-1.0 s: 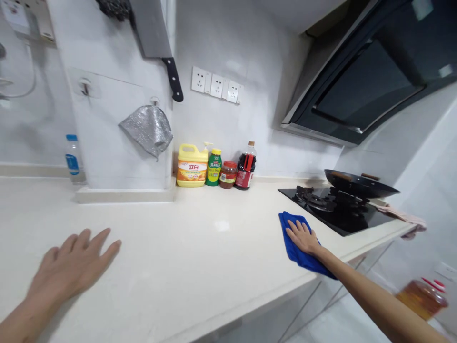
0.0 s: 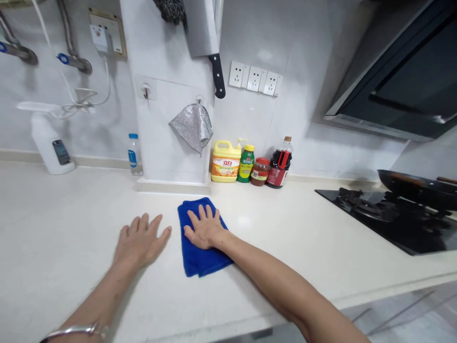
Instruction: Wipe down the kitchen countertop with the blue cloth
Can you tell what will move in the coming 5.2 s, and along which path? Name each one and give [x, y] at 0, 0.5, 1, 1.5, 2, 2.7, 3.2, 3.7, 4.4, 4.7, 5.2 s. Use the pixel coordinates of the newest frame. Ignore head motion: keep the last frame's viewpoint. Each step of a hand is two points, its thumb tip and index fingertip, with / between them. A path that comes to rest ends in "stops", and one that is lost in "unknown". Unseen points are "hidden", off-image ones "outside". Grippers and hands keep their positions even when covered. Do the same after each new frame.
blue cloth: [204, 237] [254, 226] [332, 238] [293, 213] [241, 219] [227, 245] [228, 241] [173, 253] [89, 242] [98, 230] [125, 226]
left hand: [168, 228]/[159, 216] [166, 229]/[158, 216] [165, 230]/[158, 216] [165, 231]/[156, 216] [166, 229]/[158, 216] [167, 224]/[165, 218] [251, 230]/[234, 217] [203, 244]/[198, 226] [123, 224]/[117, 213] [127, 212]/[119, 203] [152, 214]/[147, 203]
right hand: [182, 229]/[189, 212] [239, 216]/[239, 206] [316, 223]/[316, 214] [283, 201]/[288, 198] [227, 210]/[231, 200] [272, 222]/[264, 220] [277, 224]/[267, 221] [279, 231]/[270, 230] [273, 235]/[266, 233] stops

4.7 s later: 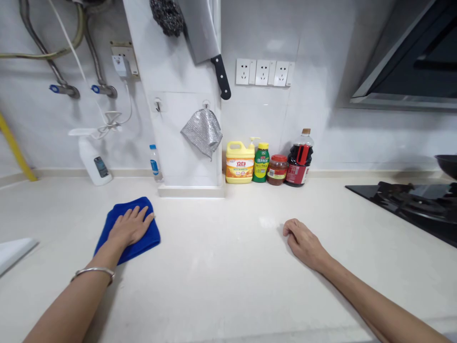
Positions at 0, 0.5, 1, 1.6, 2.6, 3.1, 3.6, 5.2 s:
blue cloth: [131, 231] [151, 228] [190, 224] [237, 242] [259, 279] [277, 275] [285, 244] [137, 265]
left hand: [152, 215]/[146, 207] [173, 217]/[168, 206] [213, 217]/[208, 206] [263, 238]/[256, 221] [290, 269]/[277, 242] [309, 262]/[290, 237] [310, 235]/[293, 219] [163, 245]/[165, 228]
right hand: [294, 237]/[286, 236] [293, 237]/[285, 235] [292, 235]/[284, 234] [291, 232]/[283, 231] [293, 230]/[284, 229] [297, 223]/[289, 219] [304, 222]/[296, 220] [312, 226]/[305, 225]

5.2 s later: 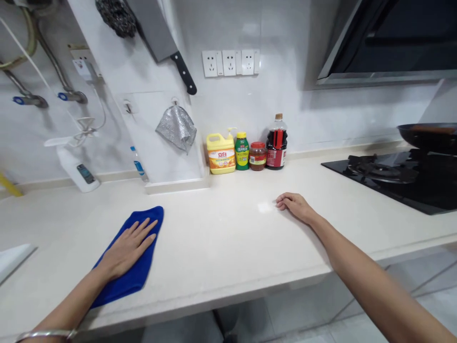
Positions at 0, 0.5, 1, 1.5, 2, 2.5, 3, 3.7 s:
blue cloth: [131, 255] [132, 253] [132, 251] [133, 249] [161, 272] [180, 275] [183, 278] [249, 265]
right hand: [283, 202]/[278, 202] [282, 203]/[277, 203] [281, 202]/[276, 203] [281, 201]/[276, 204] [282, 202]/[276, 203] [282, 204]/[277, 205] [312, 270]/[299, 257] [322, 280]/[311, 269]

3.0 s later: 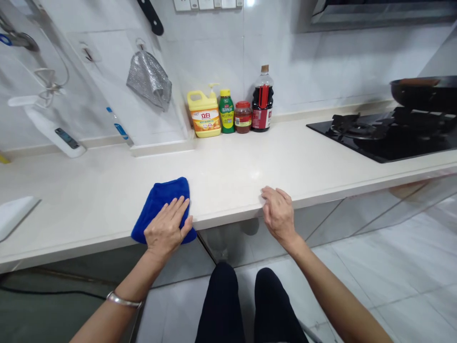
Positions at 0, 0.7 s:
blue cloth: [164, 212] [219, 202]
left hand: [189, 216]/[190, 199] [243, 205]/[244, 192]

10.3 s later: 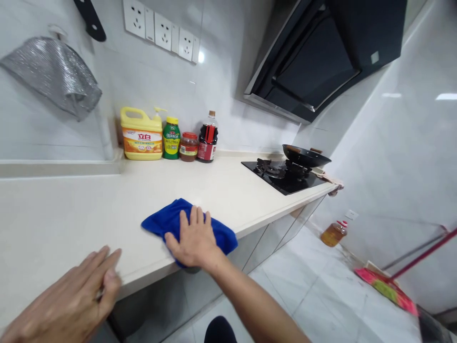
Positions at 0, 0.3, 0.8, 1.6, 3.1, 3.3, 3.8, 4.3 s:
blue cloth: [189, 232] [164, 248] [168, 250] [168, 240] [160, 223] [179, 228] [189, 242] [180, 243]
right hand: [164, 235]/[183, 211] [153, 241]/[159, 219] [207, 250]/[202, 237] [205, 231]/[205, 227] [144, 226]/[158, 202] [164, 232]/[171, 209] [183, 249]/[187, 223] [164, 247]/[168, 220]

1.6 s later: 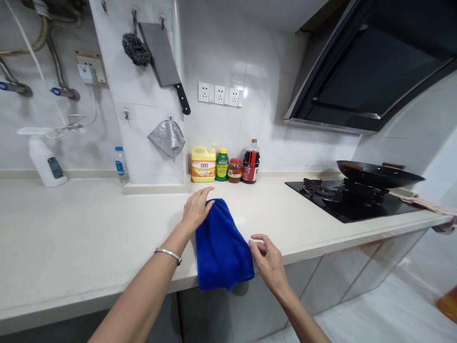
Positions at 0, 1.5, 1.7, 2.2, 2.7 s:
blue cloth: [222, 246] [215, 231] [229, 238] [237, 252] [230, 251]
left hand: [212, 202]/[211, 191] [175, 224]/[170, 213] stops
right hand: [251, 243]/[251, 240] [206, 232]/[214, 214] [219, 239]/[223, 221] [233, 256]/[235, 235] [219, 251]/[221, 230]

